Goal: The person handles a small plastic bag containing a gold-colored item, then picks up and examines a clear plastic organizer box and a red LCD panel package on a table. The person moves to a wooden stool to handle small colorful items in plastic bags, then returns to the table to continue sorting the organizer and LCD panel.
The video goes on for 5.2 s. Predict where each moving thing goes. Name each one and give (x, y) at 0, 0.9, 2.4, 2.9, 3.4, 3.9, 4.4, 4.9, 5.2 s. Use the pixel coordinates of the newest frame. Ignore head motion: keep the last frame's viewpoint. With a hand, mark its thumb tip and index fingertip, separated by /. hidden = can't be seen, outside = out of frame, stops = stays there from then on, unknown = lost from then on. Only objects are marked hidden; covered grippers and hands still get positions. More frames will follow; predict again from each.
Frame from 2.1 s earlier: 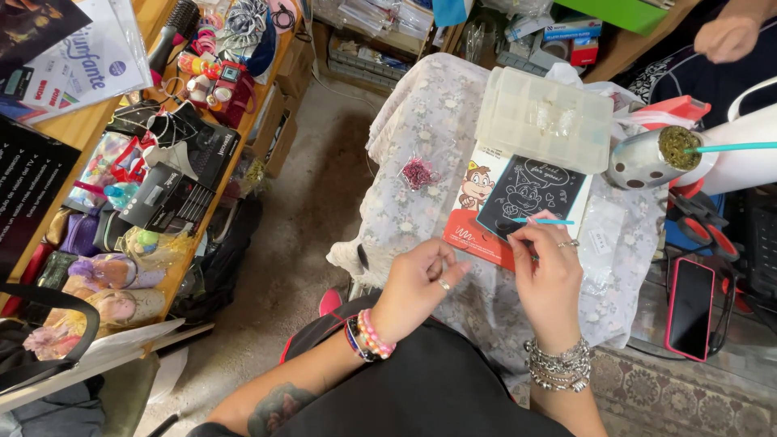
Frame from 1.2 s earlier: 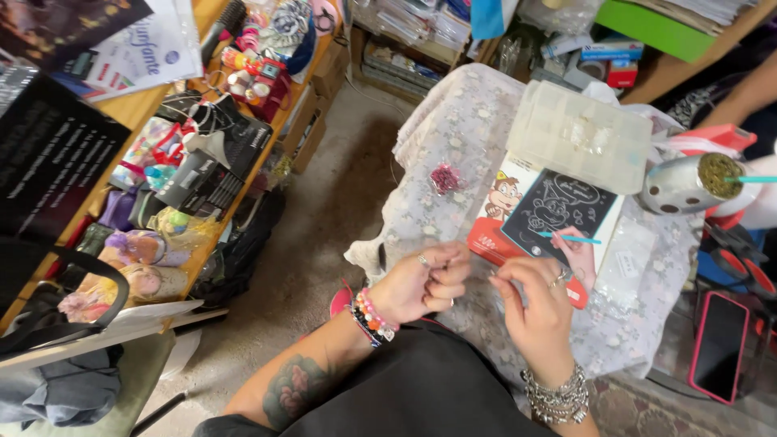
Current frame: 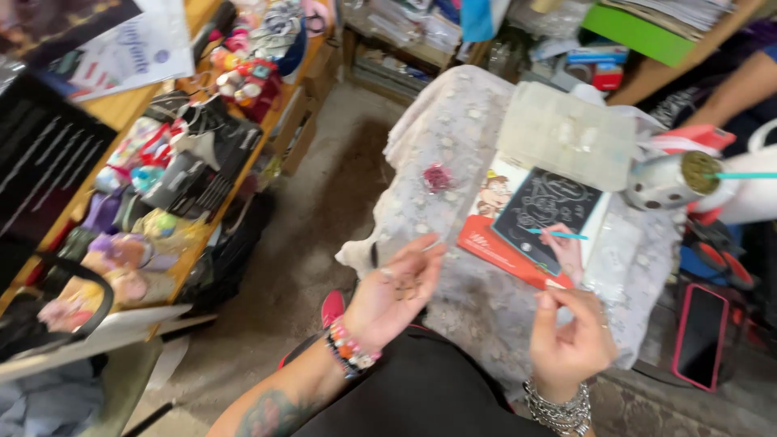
small bag of dark pink beads: (437, 177) (437, 177) (437, 177) (433, 177) (429, 177) (433, 179) (556, 304) outside outside
left hand: (416, 264)/(431, 240) (406, 267)/(416, 274) (429, 256)/(432, 269) (448, 161)/(432, 150) (440, 159)/(432, 158) (450, 168)/(441, 167) (569, 306)/(554, 297) outside outside
right hand: (552, 293)/(551, 293) (564, 277)/(558, 277) (531, 320)/(525, 297) (533, 426)/(531, 408) outside/(560, 430) outside/(561, 431) (611, 419)/(612, 405) outside outside

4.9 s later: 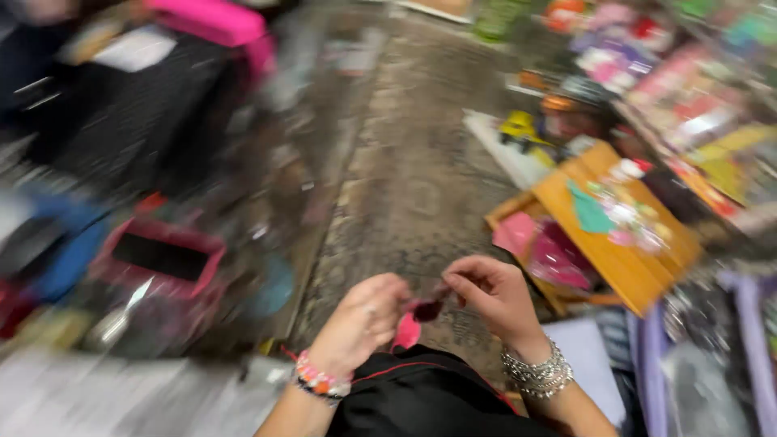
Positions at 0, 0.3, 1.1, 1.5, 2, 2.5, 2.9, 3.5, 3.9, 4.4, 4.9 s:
small bag of dark pink beads: (427, 308) (603, 236) (614, 212) (608, 186) (591, 182) stops
left hand: (404, 291)/(394, 301) (468, 214)/(460, 227) (608, 95)/(622, 113) (658, 73)/(680, 99) (650, 97)/(647, 91) (657, 106)/(656, 93) (652, 105)/(653, 91) (655, 109)/(657, 96) (654, 108)/(655, 95) (645, 106)/(647, 93) (644, 107)/(646, 94)
right hand: (448, 280)/(447, 281) (609, 240)/(612, 240) (611, 222)/(620, 227) (597, 197)/(607, 200) (582, 203)/(589, 204) (599, 229)/(606, 229) (613, 224)/(618, 230) (573, 217)/(592, 227) (603, 192)/(596, 198) (595, 190)/(591, 202) (585, 200)/(583, 207)

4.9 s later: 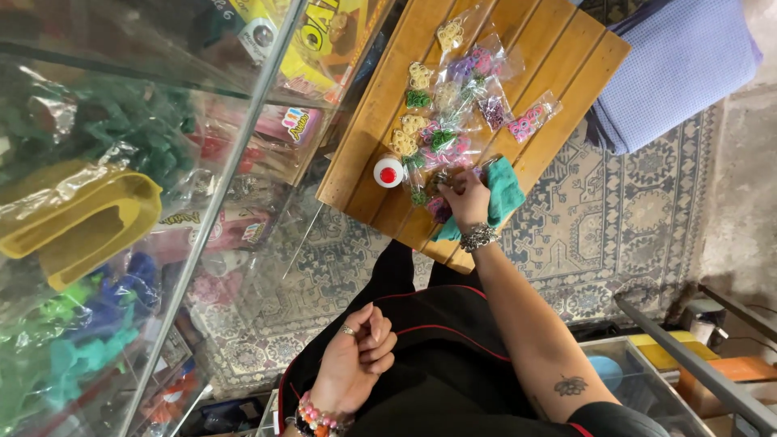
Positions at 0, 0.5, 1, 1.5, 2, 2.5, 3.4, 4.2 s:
small bag of gold findings: (444, 181) (450, 185) (456, 191) (534, 277) outside outside outside outside
left hand: (373, 305)/(370, 337) (375, 306)/(372, 341) (370, 289)/(367, 320) (503, 272)/(507, 282) outside outside outside outside
right hand: (441, 184)/(454, 181) (445, 172)/(455, 176) (449, 177)/(451, 172) (552, 282)/(555, 279) outside outside outside outside

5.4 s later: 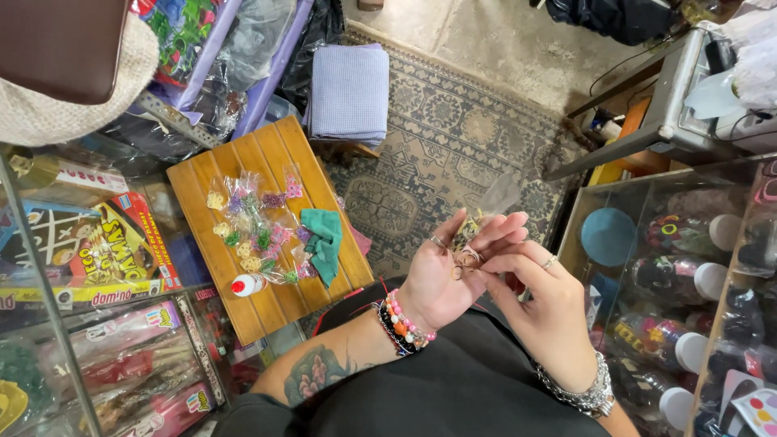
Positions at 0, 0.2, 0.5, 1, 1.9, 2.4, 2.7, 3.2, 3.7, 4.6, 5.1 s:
loose gold jewelry findings: (465, 263) (464, 269) (467, 277) (465, 289) (519, 286) (566, 277) (558, 273) hidden hidden hidden hidden
small bag of gold findings: (474, 225) (475, 232) (480, 234) (481, 243) (484, 248) (492, 265) (502, 275) (468, 271) (371, 281) hidden hidden
left hand: (464, 216)/(503, 219) (467, 222)/(510, 227) (469, 224)/(511, 231) (473, 224)/(527, 232) (466, 229)/(501, 235) (478, 246)/(502, 250) (488, 253)/(512, 261) (460, 252)/(486, 253) (375, 296)/(374, 268) unknown
right hand: (484, 274)/(486, 272) (479, 274)/(482, 255) (478, 273)/(480, 268) (472, 294)/(476, 292) (519, 287)/(522, 289) (571, 272)/(574, 285) (564, 275)/(562, 274) (518, 273)/(516, 272) (392, 296)/(387, 292) (484, 291)/(474, 279) (629, 199)/(644, 188)

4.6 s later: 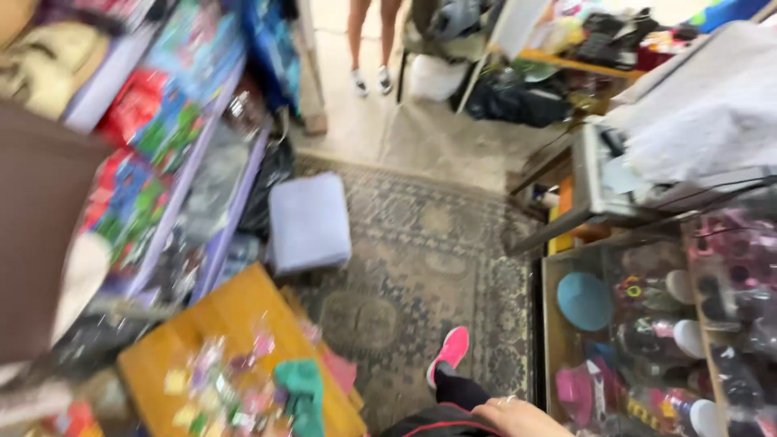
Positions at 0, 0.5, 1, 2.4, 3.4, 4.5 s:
red and blue LCD panel box: hidden outside outside outside outside (773, 15)
pack of small clear bags: hidden outside outside outside outside (765, 144)
right hand: (485, 434)/(471, 420) (590, 303)/(599, 290) (712, 197)/(709, 198) outside outside (766, 146)/(759, 159)

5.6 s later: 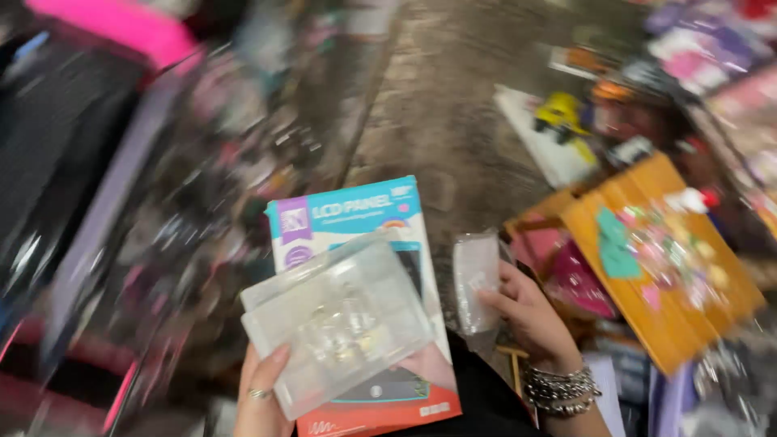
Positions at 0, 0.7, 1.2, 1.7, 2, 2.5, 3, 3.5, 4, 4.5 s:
clear plastic organizer box: (338, 325) (527, 102) (623, 218) (679, 327) (673, 351) (669, 322) (670, 313) stops
red and blue LCD panel box: (364, 306) (545, 109) (641, 225) (700, 333) (688, 352) (676, 318) (689, 311) stops
pack of small clear bags: (477, 283) (567, 271) (597, 326) (603, 364) (633, 373) (647, 340) (594, 297) (584, 279) stops
left hand: (285, 350)/(284, 310) (505, 77)/(501, 87) (609, 199)/(607, 201) (665, 306)/(666, 314) (669, 336)/(666, 335) (676, 306)/(657, 295) (623, 261)/(627, 263) (574, 220)/(579, 222) (607, 216)/(606, 217) (568, 231)/(584, 242)
right hand: (479, 294)/(472, 272) (577, 259)/(583, 253) (611, 317)/(607, 313) (618, 360)/(612, 359) (650, 366)/(645, 371) (665, 333)/(663, 338) (607, 291)/(601, 295) (591, 275)/(591, 281) (549, 312)/(545, 311) (533, 307)/(535, 308)

